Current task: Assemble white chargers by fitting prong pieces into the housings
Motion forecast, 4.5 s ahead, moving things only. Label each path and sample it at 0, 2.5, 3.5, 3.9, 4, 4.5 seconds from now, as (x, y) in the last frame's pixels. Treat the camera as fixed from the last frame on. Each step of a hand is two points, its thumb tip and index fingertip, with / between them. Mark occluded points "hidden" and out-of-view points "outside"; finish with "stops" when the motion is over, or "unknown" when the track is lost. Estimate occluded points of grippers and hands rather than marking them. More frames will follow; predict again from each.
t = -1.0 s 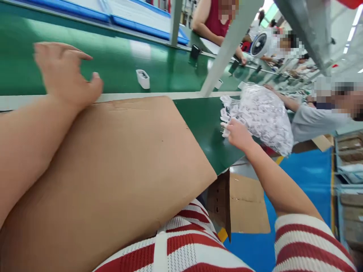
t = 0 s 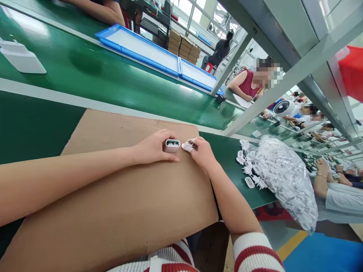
white charger housing: (172, 145) hidden (108, 92) stops
white charger housing: hidden (212, 120) (188, 151) (182, 150) stops
white prong piece: (188, 146) hidden (111, 84) stops
white prong piece: hidden (215, 148) (209, 150) (193, 145) (190, 147) (188, 149)
right hand: (186, 146)/(185, 145) (220, 149)/(218, 144) (208, 150)/(208, 144) (188, 146)/(190, 138) (188, 147)/(186, 140) (193, 152)/(182, 144)

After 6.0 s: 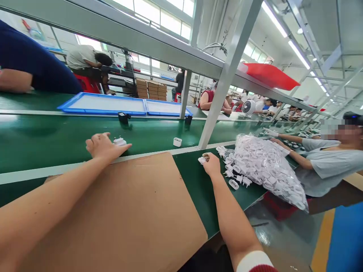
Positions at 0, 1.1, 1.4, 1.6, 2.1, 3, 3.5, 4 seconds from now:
white charger housing: (120, 144) (82, 149) stops
white charger housing: (178, 142) (149, 182) (141, 182) (140, 183) (138, 183) (143, 185) (152, 181) (148, 187)
white prong piece: (119, 140) (78, 142) stops
white prong piece: (202, 159) (178, 167) (157, 175) (157, 175) (157, 175) (155, 175) (158, 173) (152, 172)
left hand: (128, 145)/(118, 143) (154, 192)/(162, 172) (155, 184)/(153, 183) (154, 185)/(151, 185) (154, 185)/(150, 186) (155, 185)/(153, 184) (155, 182)/(158, 175) (154, 180)/(155, 175)
right hand: (207, 161)/(206, 155) (174, 167)/(176, 162) (159, 175)/(152, 169) (165, 176)/(150, 173) (166, 176)/(150, 174) (162, 179)/(156, 179) (160, 179)/(155, 172) (164, 178)/(164, 156)

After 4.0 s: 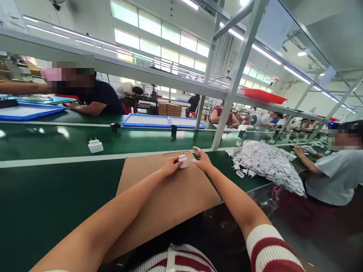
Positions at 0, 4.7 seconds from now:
right hand: (190, 161)/(189, 148) (248, 160)/(247, 157)

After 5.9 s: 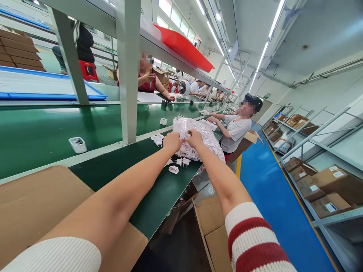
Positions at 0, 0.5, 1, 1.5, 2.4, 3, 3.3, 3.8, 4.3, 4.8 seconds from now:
white charger housing: (78, 144) (78, 144) (78, 144) (78, 144) outside outside outside outside outside outside
white prong piece: hidden hidden hidden (223, 160) (92, 197) outside outside outside outside outside
left hand: (184, 139)/(179, 139) (166, 137)/(164, 140) (159, 139)/(157, 143) (129, 140)/(132, 140) outside outside outside outside outside outside
right hand: (190, 136)/(187, 135) (197, 134)/(194, 132) (220, 155)/(222, 153) (208, 161)/(213, 159) (99, 195)/(100, 186) outside/(1, 215) outside/(13, 200) outside outside outside

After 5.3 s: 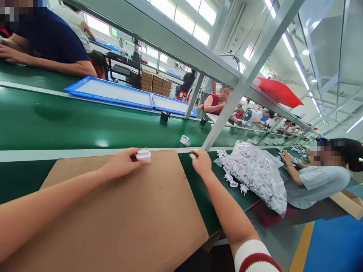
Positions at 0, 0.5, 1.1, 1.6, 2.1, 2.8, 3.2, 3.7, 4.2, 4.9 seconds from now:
white charger housing: (143, 156) (121, 132) (99, 131) stops
white charger housing: (184, 140) (184, 140) (184, 140) (164, 155) (148, 170) (140, 171) (140, 171) (140, 171) hidden hidden
white prong piece: (144, 151) (118, 127) (96, 125) stops
white prong piece: hidden hidden (203, 159) (189, 159) (164, 162) (150, 168) (150, 166) (147, 166) hidden hidden
left hand: (150, 160)/(145, 156) (129, 134)/(115, 131) (174, 142)/(165, 132) (168, 161)/(167, 151) (157, 179)/(159, 168) (156, 176)/(153, 176) (156, 176)/(151, 177) (155, 177)/(150, 178) unknown
right hand: (192, 157)/(189, 151) (216, 153)/(222, 149) (205, 163)/(203, 159) (185, 160)/(185, 158) (163, 162)/(164, 158) (164, 168)/(151, 164) (163, 168)/(150, 169) (162, 171)/(153, 173) (169, 167)/(165, 157) (195, 155)/(192, 152)

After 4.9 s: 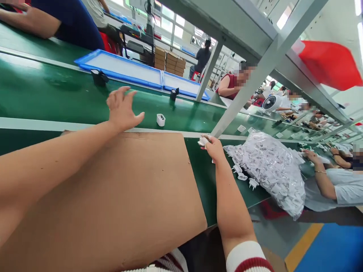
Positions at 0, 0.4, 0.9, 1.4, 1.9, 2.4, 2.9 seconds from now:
white charger housing: (161, 119) (160, 120) (165, 152) (165, 154) (165, 154) (116, 108) hidden
white prong piece: (202, 141) (193, 144) (175, 150) (172, 153) (175, 150) (123, 103) hidden
left hand: (152, 113)/(135, 92) (165, 124)/(162, 120) (173, 158)/(173, 153) (172, 158)/(171, 156) (173, 158)/(172, 153) (131, 114)/(125, 109) (127, 101)/(108, 79)
right hand: (203, 142)/(200, 138) (187, 143)/(189, 140) (173, 150)/(171, 144) (175, 151)/(168, 148) (173, 149)/(175, 137) (176, 149)/(176, 142) (174, 152)/(174, 144)

